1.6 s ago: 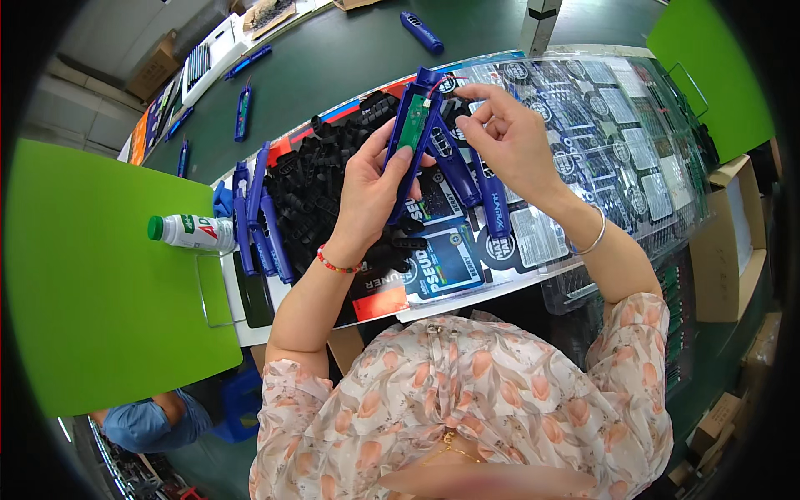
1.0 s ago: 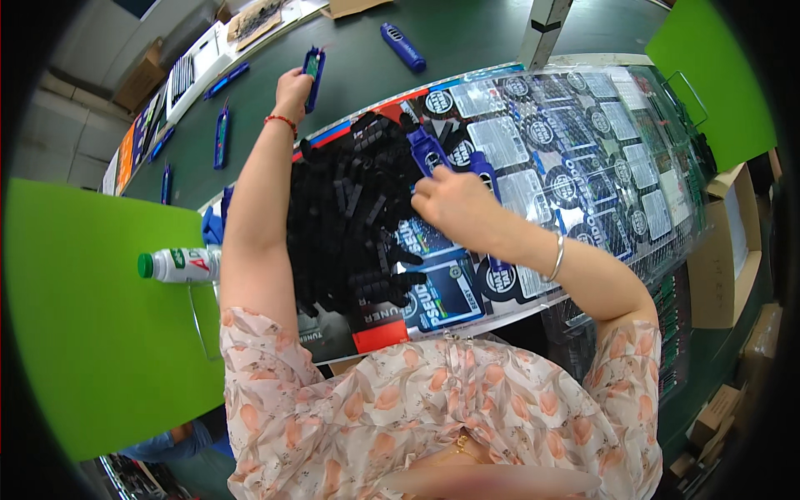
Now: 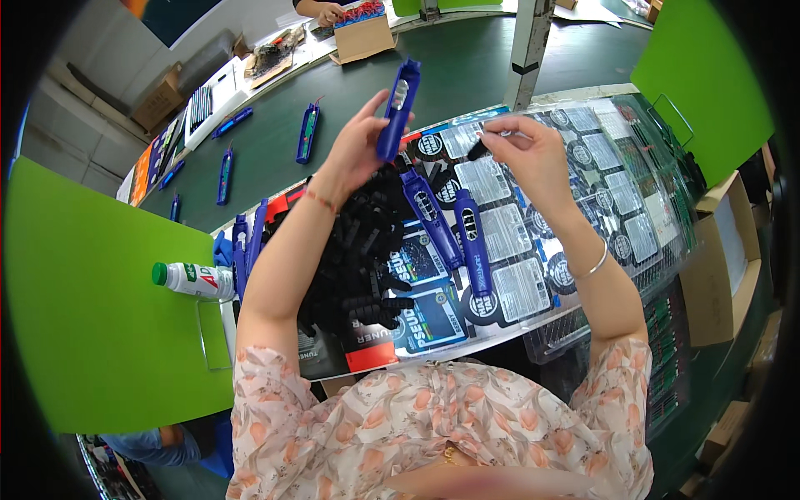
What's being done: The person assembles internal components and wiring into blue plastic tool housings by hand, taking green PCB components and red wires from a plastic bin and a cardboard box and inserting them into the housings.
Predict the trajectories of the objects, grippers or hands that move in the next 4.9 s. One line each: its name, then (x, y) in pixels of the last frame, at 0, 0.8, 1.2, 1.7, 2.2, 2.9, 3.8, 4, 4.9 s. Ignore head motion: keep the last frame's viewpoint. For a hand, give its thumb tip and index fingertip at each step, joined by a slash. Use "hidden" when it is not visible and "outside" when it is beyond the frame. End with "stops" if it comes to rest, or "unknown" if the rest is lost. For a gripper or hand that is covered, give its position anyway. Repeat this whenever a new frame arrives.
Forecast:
blue plastic housing: (399, 110) (437, 227) (465, 242) (500, 239) (504, 241) (494, 244) (467, 239) (458, 237) (441, 229)
small black plastic insert: (478, 150) (449, 203) (469, 218) (499, 226) (501, 236) (494, 234) (456, 220) (445, 219) (429, 217)
left hand: (389, 120)/(389, 96) (426, 232)/(430, 200) (447, 237)/(451, 205) (481, 236)/(482, 205) (488, 248)/(486, 212) (483, 252)/(480, 218) (449, 242)/(445, 211) (440, 241)/(434, 211) (429, 247)/(416, 210)
right hand: (487, 143)/(487, 126) (454, 211)/(459, 195) (472, 219)/(482, 176) (505, 228)/(516, 179) (508, 232)/(517, 228) (507, 229)/(514, 227) (667, 198)/(680, 201) (667, 210)/(682, 206) (634, 149)/(644, 141)

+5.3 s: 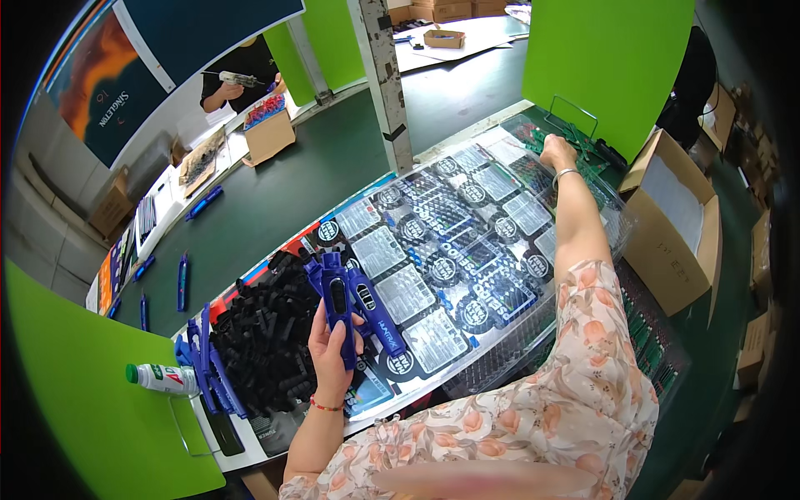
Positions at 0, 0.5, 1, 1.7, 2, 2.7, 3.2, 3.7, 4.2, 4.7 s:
blue plastic housing: (338, 307) (336, 312) (332, 322) (297, 335) (297, 334) (301, 368) (307, 384) (300, 391) stops
small black plastic insert: (338, 296) (338, 291) (343, 287) (326, 285) (324, 285) (317, 326) (333, 338) (332, 341) (337, 341) (330, 341)
bunch of green circuit boards with red wires: (540, 145) (501, 163) (496, 145) (387, 257) (383, 251) stops
green circuit board with red wires: hidden hidden hidden hidden hidden (351, 241) (300, 382) (275, 420) (262, 405) (270, 418)
left hand: (342, 322)/(329, 291) (343, 316)/(333, 285) (343, 312)/(336, 282) (329, 311)/(323, 280) (328, 309)/(321, 279) (322, 350)/(315, 319) (312, 359)/(330, 332) (292, 366)/(325, 335) (297, 366)/(332, 335) (286, 367)/(327, 334)
right hand: (548, 152)/(552, 145) (511, 172)/(515, 166) (505, 157)/(505, 144) (400, 228)/(412, 223) (389, 227)/(396, 221) (381, 214)/(381, 209) (371, 295)/(370, 265) (338, 352)/(343, 319) (345, 308)/(355, 276) (333, 353)/(334, 324)

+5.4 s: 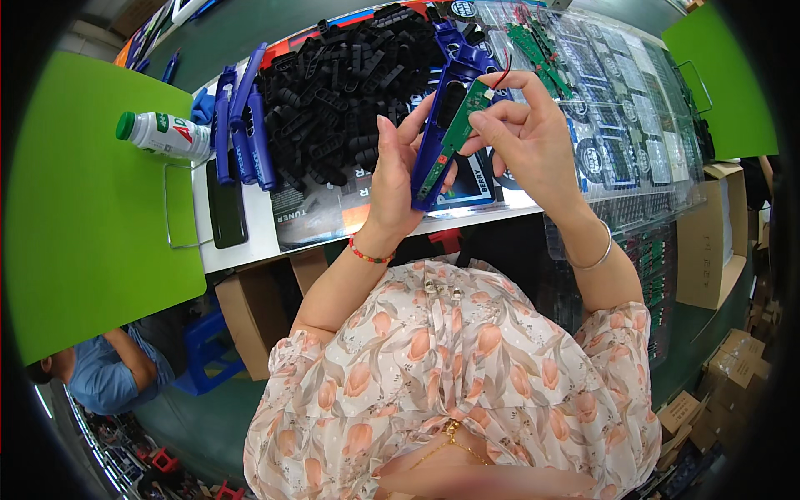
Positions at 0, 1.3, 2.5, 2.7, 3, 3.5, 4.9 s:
blue plastic housing: (441, 127) outside outside stops
blue plastic housing: (449, 40) (449, 40) (491, 63) (478, 33) (484, 52) (425, 95) (430, 124)
green circuit board with red wires: (456, 132) outside outside stops
green circuit board with red wires: hidden hidden hidden (537, 30) (587, 21) hidden hidden
left hand: (373, 113)/(437, 95) outside (463, 71)/(442, 21) (440, 51)/(424, 19) (445, 62)/(452, 50) (417, 112)/(407, 81) (392, 107)/(434, 92)
right hand: (475, 115)/(481, 85) (519, 93)/(518, 82) (530, 48)/(531, 46) (548, 37)/(549, 35) (591, 23)/outside (510, 37)/(505, 27) (458, 94)/(454, 82)

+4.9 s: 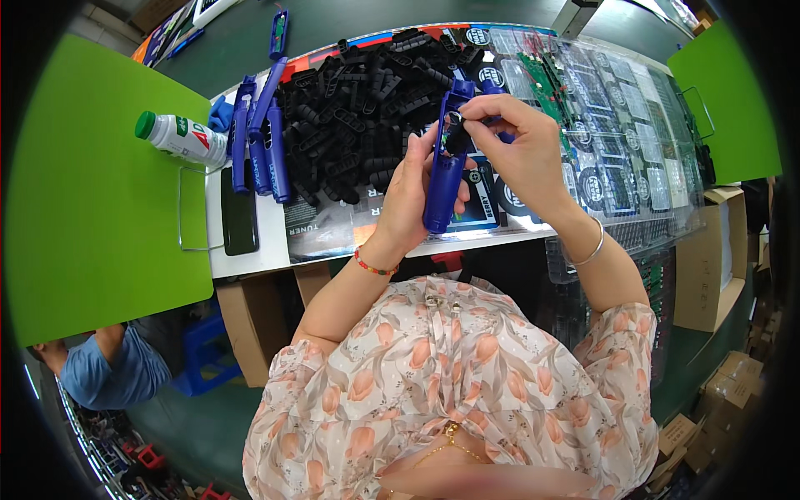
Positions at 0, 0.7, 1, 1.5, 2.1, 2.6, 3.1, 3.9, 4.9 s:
blue plastic housing: (448, 156) (456, 172) (460, 162) (459, 149) (470, 159) (480, 165) (490, 163) (412, 27) (314, 4)
blue plastic housing: (492, 90) (492, 90) (492, 90) (492, 90) (492, 90) (492, 90) (492, 90) (492, 90) (530, 121)
green circuit board with red wires: hidden hidden (549, 67) (563, 109) (501, 174) (502, 174) (494, 165) (406, 15) (313, 9)
left hand: (409, 132)/(448, 119) (455, 164)/(456, 138) (452, 159)/(458, 142) (433, 138)/(447, 116) (436, 138)/(449, 109) (446, 138)/(460, 111) (452, 142)/(468, 119) (392, 36)/(385, 13) (502, 125)/(500, 106)
right hand: (471, 123)/(468, 112) (468, 140)/(463, 106) (544, 91)/(544, 81) (554, 86)/(556, 56) (495, 141)/(494, 114) (497, 139)/(488, 110) (490, 143)/(486, 111) (538, 88)/(539, 69) (502, 57)/(497, 54)

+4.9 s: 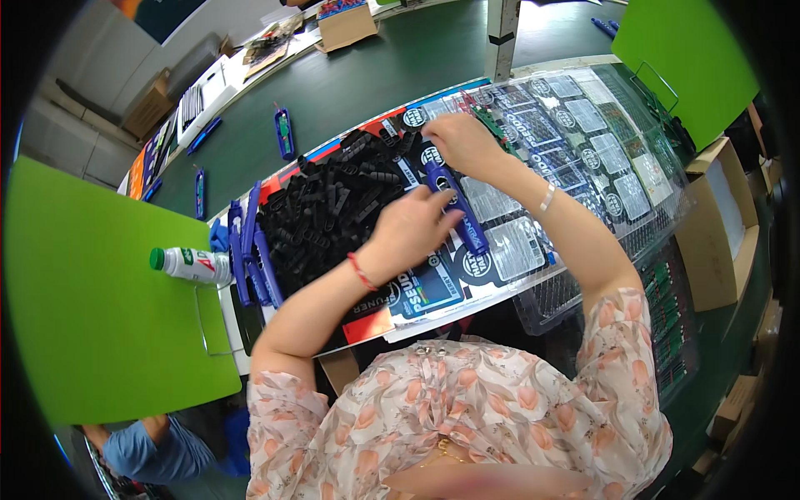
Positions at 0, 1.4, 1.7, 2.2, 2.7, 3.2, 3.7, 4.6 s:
blue plastic housing: (455, 207) (423, 244) (425, 251) (424, 247) (419, 249) (420, 246) stops
green circuit board with red wires: hidden hidden hidden hidden (494, 126) (491, 125) (435, 213) (421, 247)
left hand: (448, 205)/(443, 186) (404, 224)/(433, 209) (412, 231)/(429, 210) (411, 232)/(423, 204) (397, 232)/(414, 206) (401, 230)/(413, 204) (398, 222)/(412, 195) (400, 226)/(413, 196)
right hand: (437, 134)/(432, 132) (433, 212)/(428, 204) (430, 224)/(424, 212) (436, 212)/(426, 174) (489, 118)/(492, 111) (491, 122)/(486, 106) (458, 172)/(445, 145) (433, 214)/(422, 200)

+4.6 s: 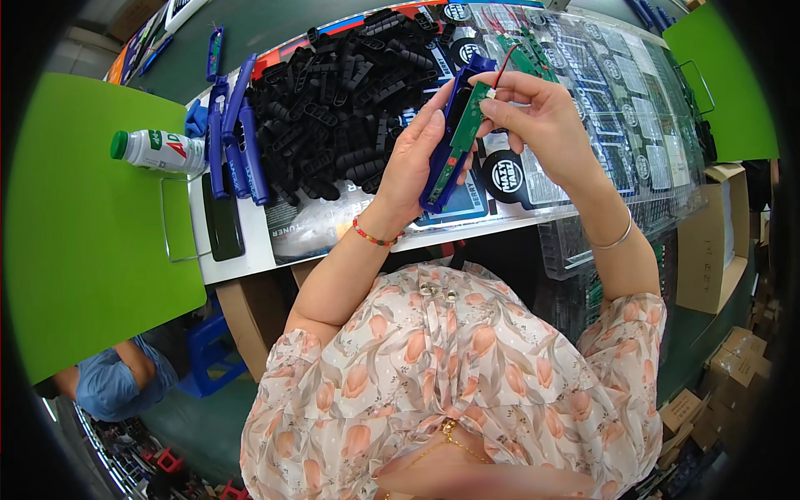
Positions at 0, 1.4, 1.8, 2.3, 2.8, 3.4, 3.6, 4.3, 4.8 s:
blue plastic housing: (454, 134) (451, 142) (452, 142) (455, 128) (334, 8) (313, 3) (307, 3) (264, 11) (264, 11)
small black plastic insert: hidden hidden hidden hidden hidden hidden hidden (483, 62) (493, 80)
green circuit board with red wires: (460, 139) (457, 144) (454, 142) (455, 113) outside outside outside (267, 10) (267, 10)
left hand: (436, 109)/(452, 84) (436, 112)/(452, 88) (437, 114)/(453, 93) (459, 132)/(446, 82) (341, 4)/outside (307, 1)/outside outside (398, 57)/(408, 45) (247, 88)/(235, 83)
right hand: (485, 103)/(471, 86) (485, 114)/(481, 95) (476, 116)/(471, 92) (477, 110)/(492, 43) (484, 88)/(477, 74) (483, 66)/(482, 60) (470, 59)/(473, 54) (481, 62)/(482, 51) (505, 77)/(502, 61)

